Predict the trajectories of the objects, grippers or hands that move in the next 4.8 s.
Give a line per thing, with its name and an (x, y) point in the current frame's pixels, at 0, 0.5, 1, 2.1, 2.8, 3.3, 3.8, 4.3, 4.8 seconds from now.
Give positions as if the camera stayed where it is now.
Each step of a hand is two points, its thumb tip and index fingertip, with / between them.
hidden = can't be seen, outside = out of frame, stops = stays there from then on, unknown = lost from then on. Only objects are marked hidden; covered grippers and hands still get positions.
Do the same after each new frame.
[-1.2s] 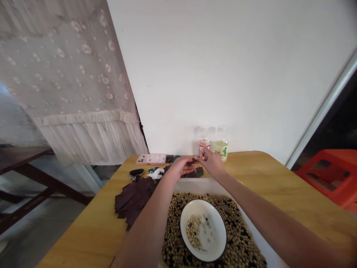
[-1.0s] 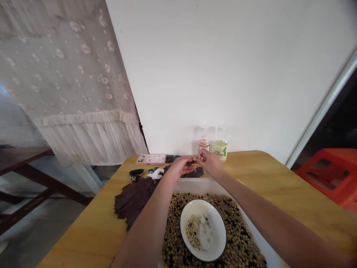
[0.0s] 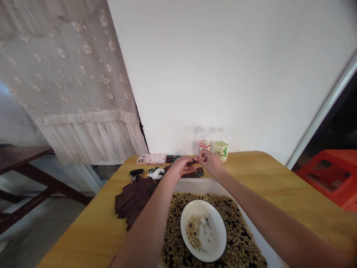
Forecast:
dark brown fabric strip: (192, 163) (192, 162) (192, 163) (192, 162) (187, 158) stops
left hand: (192, 160)/(195, 160) (192, 160)/(194, 160) (193, 160)/(196, 160) (193, 160)/(195, 160) (187, 157)/(187, 156) (184, 157)/(183, 155) unknown
right hand: (196, 158)/(201, 160) (197, 158)/(199, 157) (196, 159)/(198, 156) (197, 157)/(200, 156) (191, 164)/(196, 160) (193, 184)/(194, 175) (189, 182)/(186, 181) (180, 211)/(175, 203) (182, 205)/(176, 201)

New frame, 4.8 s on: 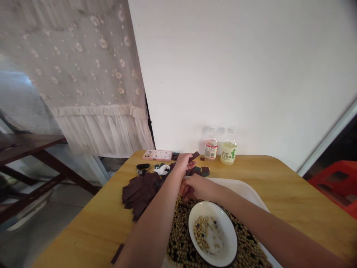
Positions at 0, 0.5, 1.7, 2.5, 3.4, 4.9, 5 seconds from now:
left hand: (192, 156)/(192, 154) (192, 156)/(193, 154) (199, 157)/(202, 157) stops
right hand: (187, 201)/(181, 198) (187, 189)/(183, 190) (202, 157)/(203, 153) (203, 158)/(203, 152) (204, 157)/(206, 149) (206, 153)/(213, 154) (205, 153)/(212, 155)

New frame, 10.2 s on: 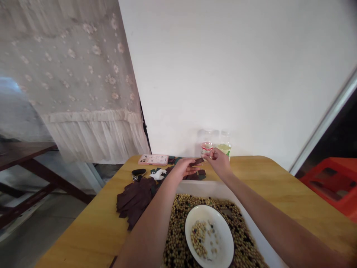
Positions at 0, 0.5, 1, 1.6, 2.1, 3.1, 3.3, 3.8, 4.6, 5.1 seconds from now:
right hand: (204, 155)/(212, 158) (201, 157)/(209, 160) (200, 158)/(208, 160) (200, 158)/(208, 160) (200, 158)/(208, 160) (199, 158)/(208, 160) (199, 158)/(208, 160) (200, 158)/(208, 160) (199, 159)/(205, 160) (200, 159)/(204, 158)

